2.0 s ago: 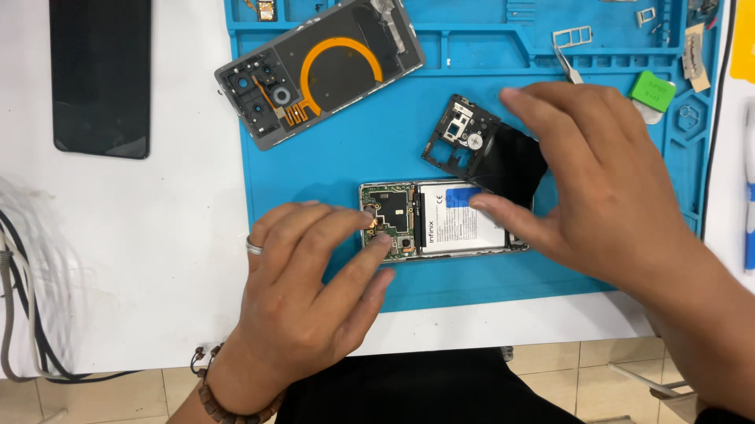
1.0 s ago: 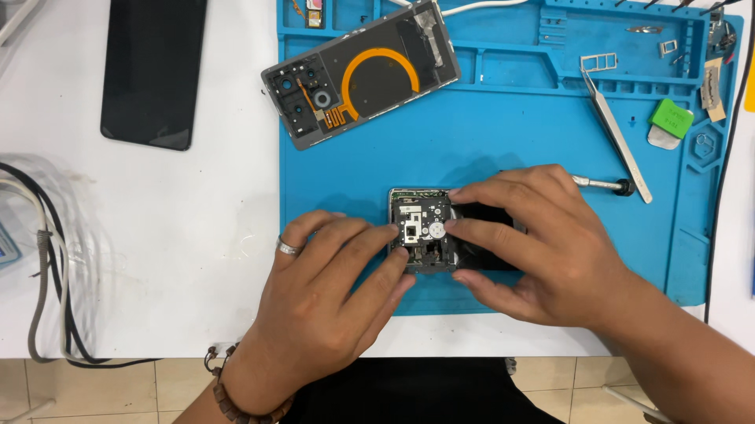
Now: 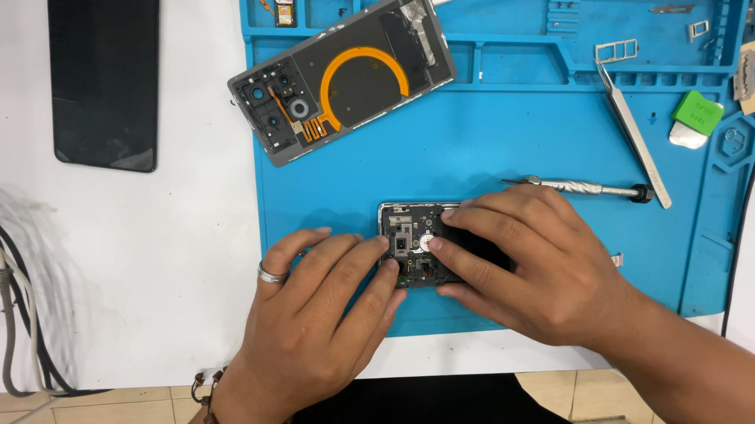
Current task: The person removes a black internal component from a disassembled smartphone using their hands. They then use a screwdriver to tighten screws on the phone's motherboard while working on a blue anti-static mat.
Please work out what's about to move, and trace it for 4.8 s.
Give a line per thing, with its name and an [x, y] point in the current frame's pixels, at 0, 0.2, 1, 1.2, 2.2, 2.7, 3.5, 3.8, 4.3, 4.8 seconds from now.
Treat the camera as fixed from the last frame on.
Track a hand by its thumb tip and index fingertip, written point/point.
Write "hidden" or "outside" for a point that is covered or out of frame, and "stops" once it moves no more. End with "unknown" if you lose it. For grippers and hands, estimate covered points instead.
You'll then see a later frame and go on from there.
black motherboard cover plate with film: [439, 245] [438, 245] [438, 246] [436, 249] [439, 251] [439, 252] [460, 254] [458, 256] [447, 243] [449, 244]
opened smartphone body: [470, 243] [470, 243] [470, 243] [470, 243] [470, 247] [469, 248] [492, 249] [483, 257] [472, 247] [471, 248]
left hand: [404, 291]/[394, 268] [405, 286]/[396, 255] [403, 279]/[403, 218] [400, 278]/[405, 214] [403, 281]/[409, 212] [407, 288]/[411, 219] [437, 309]/[391, 201] [440, 314]/[418, 221] [430, 294]/[412, 220] [425, 290]/[414, 234]
right hand: [439, 288]/[437, 243] [436, 288]/[436, 243] [431, 307]/[426, 260] [429, 289]/[427, 279] [438, 295]/[431, 285] [441, 299]/[446, 231] [447, 309]/[486, 221] [442, 311]/[476, 242] [444, 290]/[443, 276] [444, 282]/[443, 264]

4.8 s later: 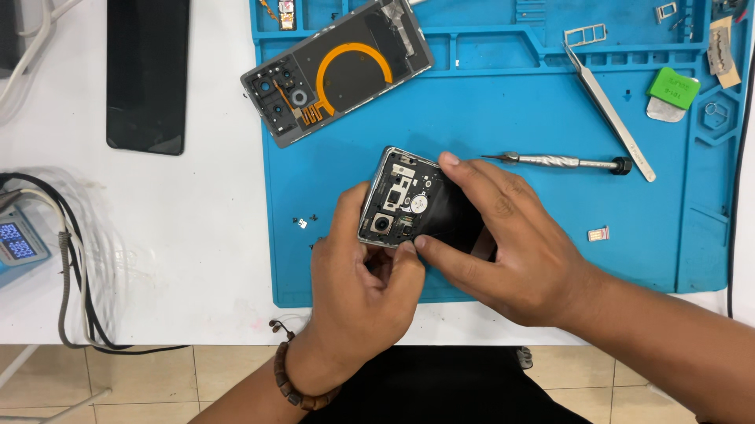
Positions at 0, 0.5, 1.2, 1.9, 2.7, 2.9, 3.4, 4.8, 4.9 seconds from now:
black motherboard cover plate with film: [428, 210] [426, 208] [427, 212] [425, 216] [422, 225] [421, 227] [417, 231] [414, 226] [411, 224]
opened smartphone body: [454, 219] [454, 218] [454, 218] [453, 220] [450, 229] [449, 231] [447, 233] [446, 227] [443, 225]
left hand: [405, 249]/[395, 199] [399, 239]/[397, 193] [364, 242]/[373, 176] [374, 218]/[381, 177] [368, 215]/[382, 195] [367, 211]/[373, 217] [369, 198]/[369, 207] [392, 216]/[383, 162] [368, 235]/[358, 186]
right hand: [429, 249]/[422, 226] [428, 245]/[418, 232] [431, 253]/[420, 228] [429, 251]/[415, 231] [422, 250]/[409, 238] [424, 250]/[408, 239] [427, 251]/[405, 245] [427, 268]/[431, 234] [421, 264]/[425, 232]

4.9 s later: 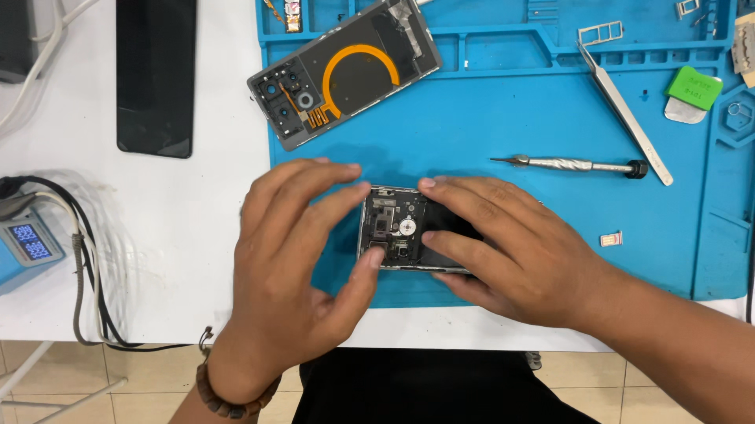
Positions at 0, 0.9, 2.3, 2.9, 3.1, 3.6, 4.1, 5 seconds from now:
black motherboard cover plate with film: [419, 228] [384, 258] stops
phone back cover with orange ring: [346, 70] [346, 70] [346, 73] [358, 89] stops
silver precision screwdriver: [570, 164] [570, 164] [595, 145] [637, 141] [645, 140] [653, 144] [516, 219] [487, 244]
tiny screw: hidden hidden hidden hidden hidden [289, 237] [375, 261] [387, 249]
left hand: [375, 243]/[366, 192] [273, 246]/[274, 232] [310, 149]/[265, 48] [291, 233]/[288, 223] [292, 225]/[292, 232] [284, 239]/[278, 244] [371, 264]/[353, 254] [380, 246]/[344, 205]
right hand: [429, 269]/[433, 238] [473, 276]/[446, 217] [595, 161]/[614, 141] [624, 154]/[645, 139] [643, 152]/[660, 130] [676, 145]/[668, 139] [525, 220]/[595, 176] [474, 273]/[527, 253]

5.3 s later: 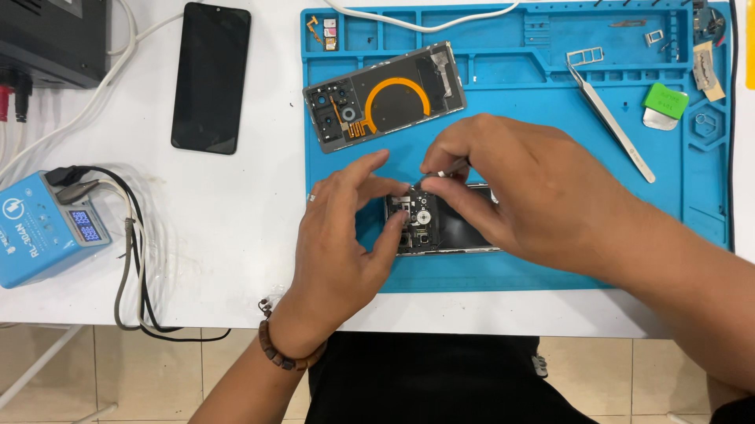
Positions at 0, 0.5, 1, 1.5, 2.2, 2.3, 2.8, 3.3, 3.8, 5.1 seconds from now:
silver precision screwdriver: [446, 173] [428, 173] hidden hidden hidden hidden hidden [502, 121] [480, 127] [502, 127]
left hand: [401, 213]/[384, 158] [404, 215]/[386, 158] [319, 206]/[327, 184] [340, 212]/[340, 212] [344, 212]/[340, 222] [341, 215]/[339, 223] [353, 200]/[355, 200] [337, 198]/[341, 191] [365, 225]/[385, 218] [357, 212]/[362, 190]
right hand: [433, 191]/[437, 162] [418, 187]/[426, 170] [421, 176]/[420, 182] [372, 198]/[406, 170] [406, 184]/[390, 173] [391, 178]/[404, 172] [431, 136]/[409, 124] [406, 190]/[405, 186] [392, 189]/[406, 192] [500, 104]/[485, 98]

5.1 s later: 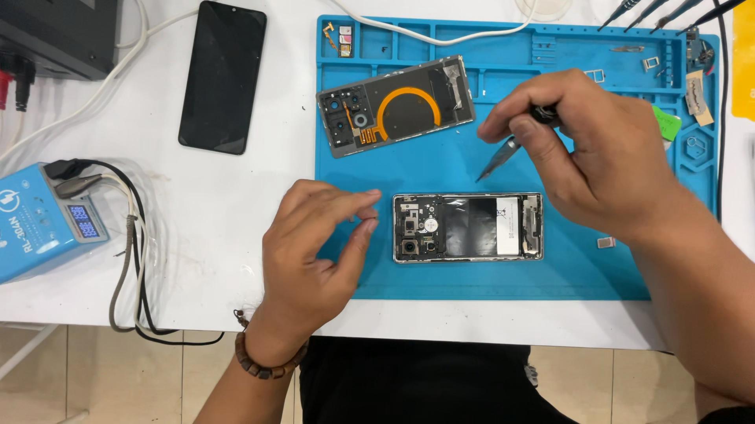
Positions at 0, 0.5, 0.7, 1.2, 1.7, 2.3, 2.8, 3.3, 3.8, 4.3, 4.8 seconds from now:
silver precision screwdriver: [516, 141] [553, 190] [533, 212] [516, 236] [507, 173] [484, 177] [477, 194] [472, 196] [467, 190] [477, 191] [479, 192]
tiny screw: [376, 218] [401, 239] [415, 243] [411, 235] [445, 195] [444, 195] hidden hidden hidden hidden hidden
left hand: [371, 218]/[377, 197] [391, 239]/[375, 190] [401, 246]/[387, 195] [402, 238]/[384, 197] [422, 239]/[400, 178] [434, 270]/[412, 205] [432, 266]/[412, 202] [430, 265]/[413, 200] [433, 264]/[409, 194] [389, 249]/[387, 184] [337, 218]/[338, 211]
right hand: [515, 119]/[500, 113] [526, 201]/[618, 146] [508, 230]/[590, 179] [490, 256]/[560, 239] [481, 183]/[486, 169] [461, 191]/[480, 154] [437, 211]/[470, 180] [431, 213]/[476, 183] [443, 214]/[469, 172] [438, 205]/[483, 177] [458, 193]/[473, 180]

